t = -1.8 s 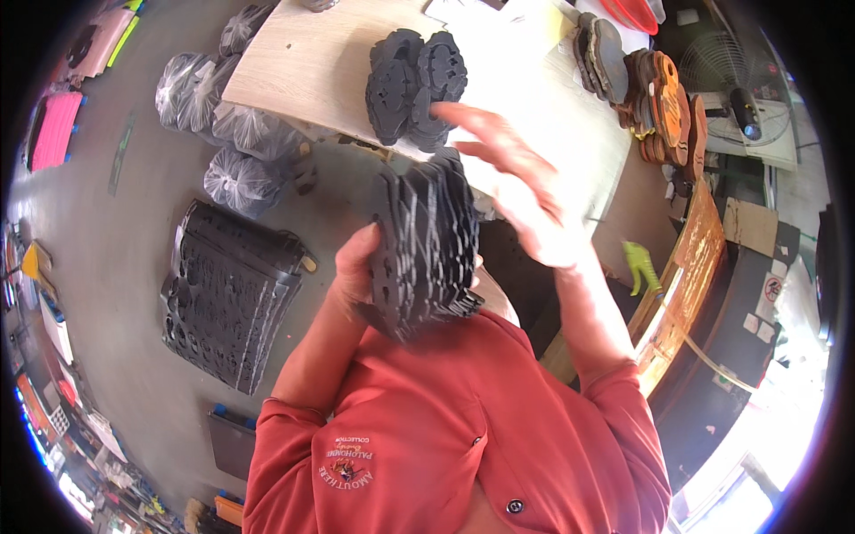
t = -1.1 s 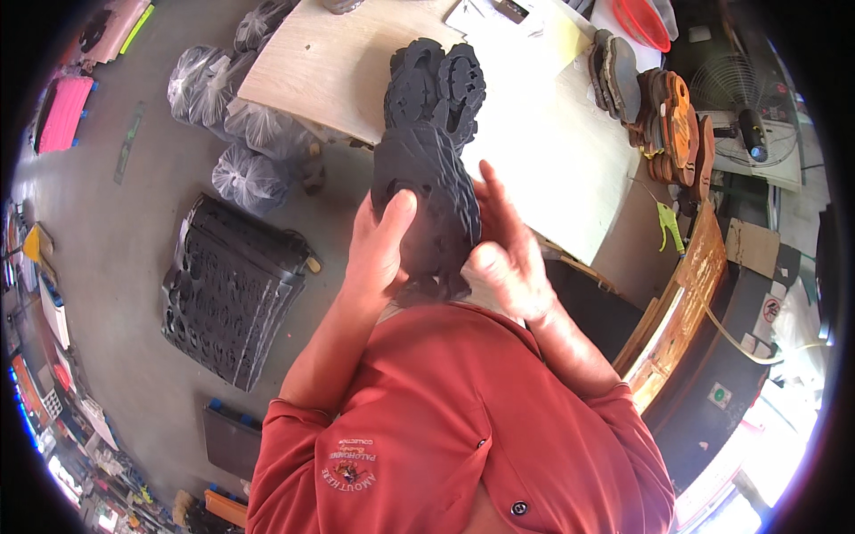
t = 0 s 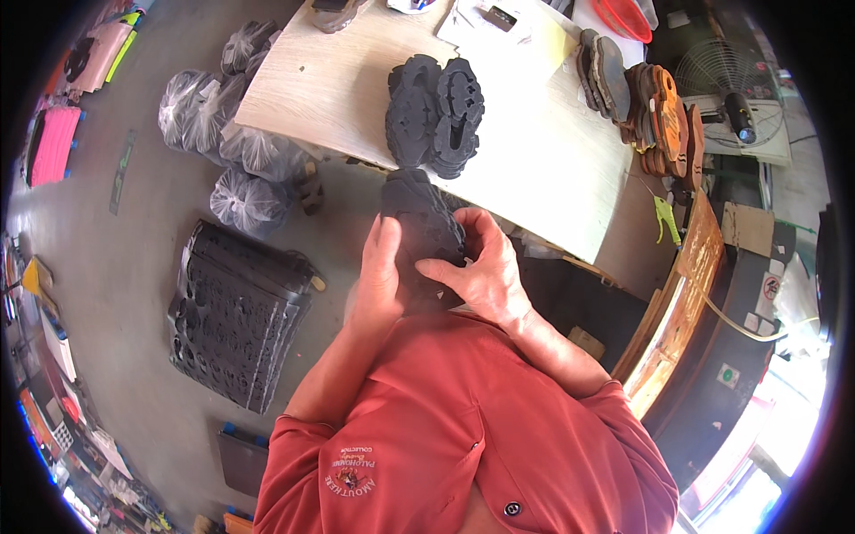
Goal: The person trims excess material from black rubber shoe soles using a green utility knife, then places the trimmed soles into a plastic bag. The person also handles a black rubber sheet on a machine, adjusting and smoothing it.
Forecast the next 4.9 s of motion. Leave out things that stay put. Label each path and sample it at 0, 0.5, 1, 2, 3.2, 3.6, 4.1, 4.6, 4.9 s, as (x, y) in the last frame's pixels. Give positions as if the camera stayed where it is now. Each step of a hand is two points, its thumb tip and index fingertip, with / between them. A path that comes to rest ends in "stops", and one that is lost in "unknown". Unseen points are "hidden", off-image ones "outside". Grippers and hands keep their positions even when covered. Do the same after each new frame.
stack of black rubber soles: (423, 234) (410, 156) (420, 119) (393, 96) (382, 95) (381, 68) (467, 19) (489, 39) (490, 29)
stack of black rubber soles: hidden (476, 217) (550, 106) (425, 105) (413, 116) (412, 119) (410, 93) stops
left hand: (377, 215)/(422, 206) (384, 180)/(396, 170) (363, 171)/(371, 160) (401, 171)/(402, 154) (387, 175)/(383, 166) (371, 170)/(373, 165) (441, 106)/(441, 100) (467, 96)/(439, 82) (463, 108)/(448, 81)
right hand: (425, 266)/(449, 221) (492, 244)/(470, 198) (565, 140)/(544, 95) (432, 94)/(417, 102) (404, 103)/(399, 93) (407, 99)/(394, 83) (452, 162)/(450, 148) (466, 134)/(475, 130) (467, 136)/(480, 134)

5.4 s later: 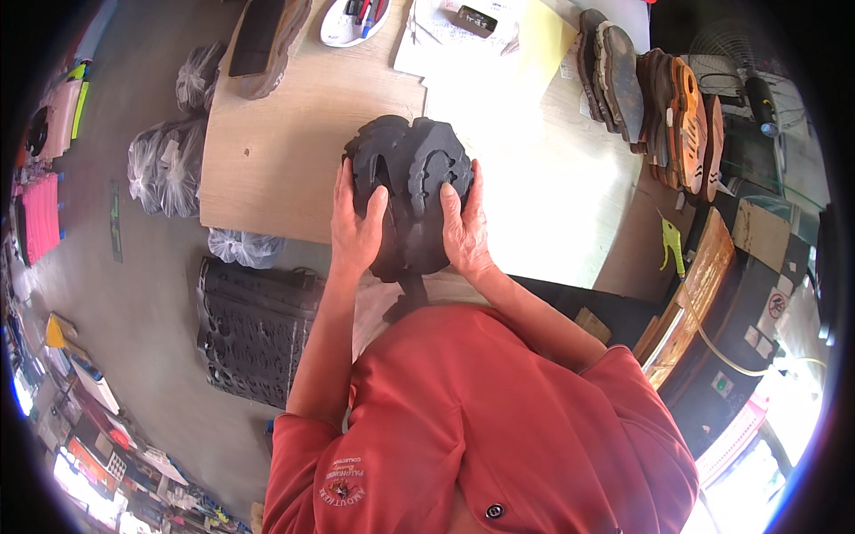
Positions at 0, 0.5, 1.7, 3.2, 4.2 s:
stack of black rubber soles: (436, 190) (434, 189) (429, 198) (444, 223) (444, 223)
left hand: (380, 191)/(348, 161) (393, 210)/(344, 167) (392, 179)/(357, 149) unknown
right hand: (447, 188)/(475, 163) (440, 198)/(476, 157) (401, 132)/(398, 113) (533, 280)/(525, 275) (807, 298)/(806, 297)

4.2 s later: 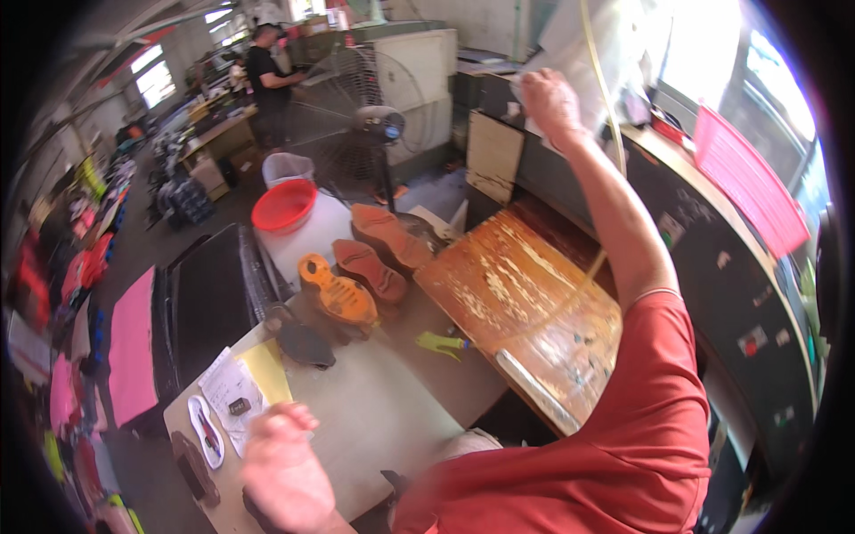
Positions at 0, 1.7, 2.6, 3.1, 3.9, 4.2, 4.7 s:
translucent plastic bag: (568, 73) (338, 399) (323, 486) (352, 483) (333, 451) (335, 452) (362, 430)
left hand: (247, 470)/(296, 463) (359, 426)/(356, 416) (316, 505)/(311, 487) (348, 503)/(333, 473) (315, 475)/(298, 447) (311, 475)/(295, 450) (352, 458)/(356, 450)
right hand: (526, 85)/(527, 85) (387, 475)/(383, 470) (368, 425)/(365, 430) (358, 426)/(356, 405) (391, 392)/(392, 400) (393, 400)/(396, 405) (360, 424)/(375, 427)

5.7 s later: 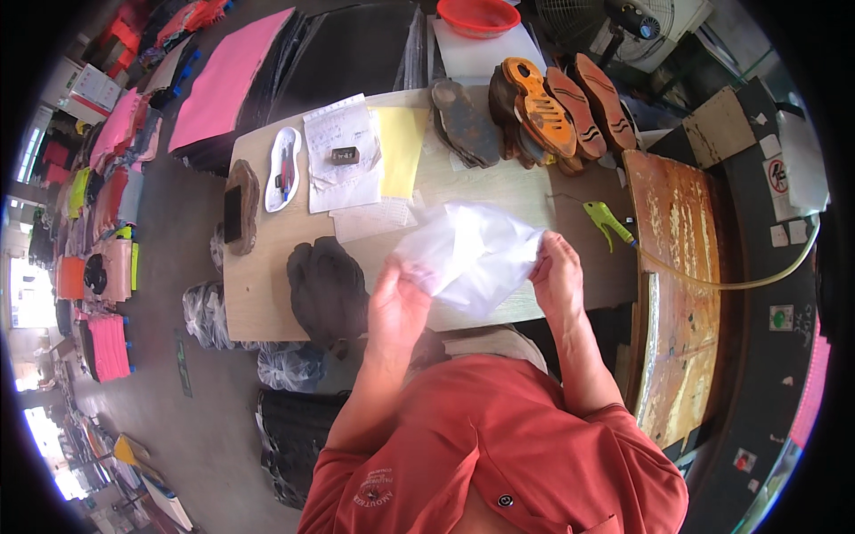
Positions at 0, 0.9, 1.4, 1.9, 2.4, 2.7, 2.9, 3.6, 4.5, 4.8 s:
translucent plastic bag: (470, 256) (465, 256) (447, 291) (448, 297) (414, 327) (407, 325) (405, 318) (360, 319) (315, 298) (345, 269)
left hand: (388, 260)/(400, 253) (404, 260)/(421, 250) (366, 314)/(366, 277) (383, 343)/(377, 323) (337, 311)/(336, 291) (313, 304)/(306, 283) (314, 310)/(310, 289) (299, 301)/(300, 285) (280, 263)/(288, 255) (306, 232)/(309, 230)
right hand: (548, 232)/(536, 243) (496, 295)/(485, 273) (508, 296)/(505, 276) (531, 274)/(512, 245) (495, 321)/(486, 299) (483, 303)/(466, 295) (482, 289)/(469, 285) (399, 315)/(397, 309) (352, 264)/(360, 283) (388, 244)/(373, 228)

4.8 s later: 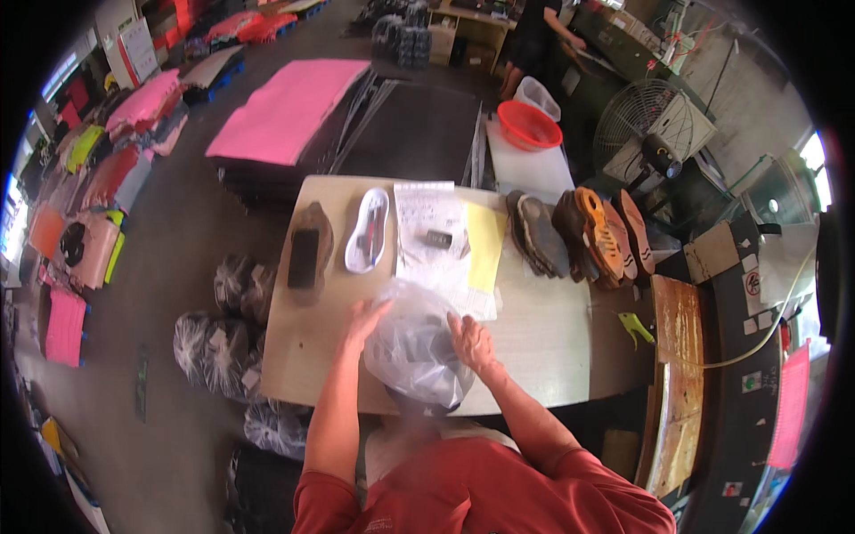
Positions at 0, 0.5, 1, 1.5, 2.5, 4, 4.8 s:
translucent plastic bag: (418, 347) (417, 356) (416, 365) (415, 373) (418, 367) stops
left hand: (389, 303)/(382, 301) (375, 324)/(370, 331) (371, 375)/(378, 373) (381, 408)/(388, 400) (373, 376)/(374, 374) (384, 317)/(382, 319) (379, 309)/(376, 308)
right hand: (461, 331)/(454, 313) (457, 357)/(458, 353) (454, 412)/(453, 394) (450, 423)/(448, 413) (469, 370)/(460, 372) (442, 315)/(445, 325) (453, 318)/(448, 322)

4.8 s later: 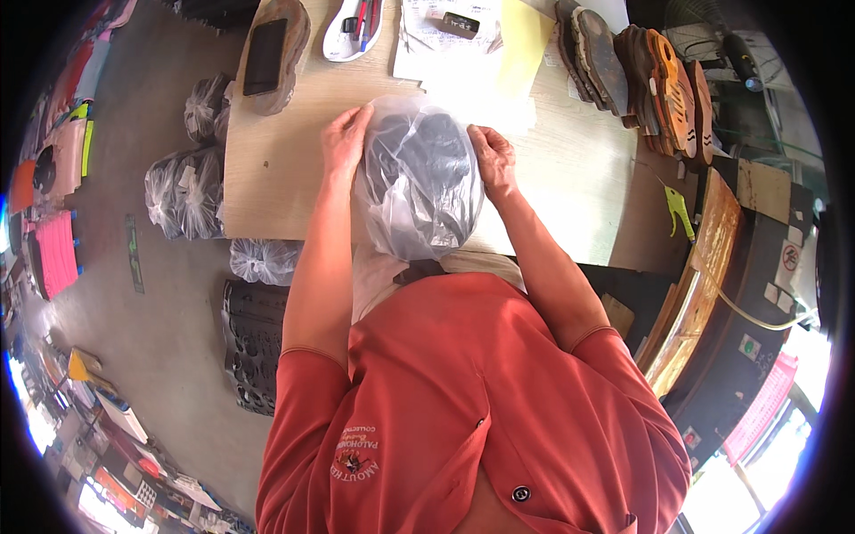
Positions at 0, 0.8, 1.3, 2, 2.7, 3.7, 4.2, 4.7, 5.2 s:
translucent plastic bag: (418, 176) (412, 177) (419, 185) (423, 189) (419, 190) (411, 191) stops
left hand: (370, 108)/(367, 107) (401, 228)/(393, 227) (428, 262)/(419, 267) (434, 112)/(419, 106) (391, 118)/(381, 122) (380, 212)/(348, 189) (351, 183)/(353, 189) stops
right hand: (470, 127)/(462, 130) (467, 192)/(475, 196) (487, 203)/(491, 212) (456, 126)/(451, 118) (463, 144)/(461, 148) (469, 199)/(472, 196) (468, 178)/(464, 183) (465, 192)/(463, 191) (466, 192)/(469, 192)

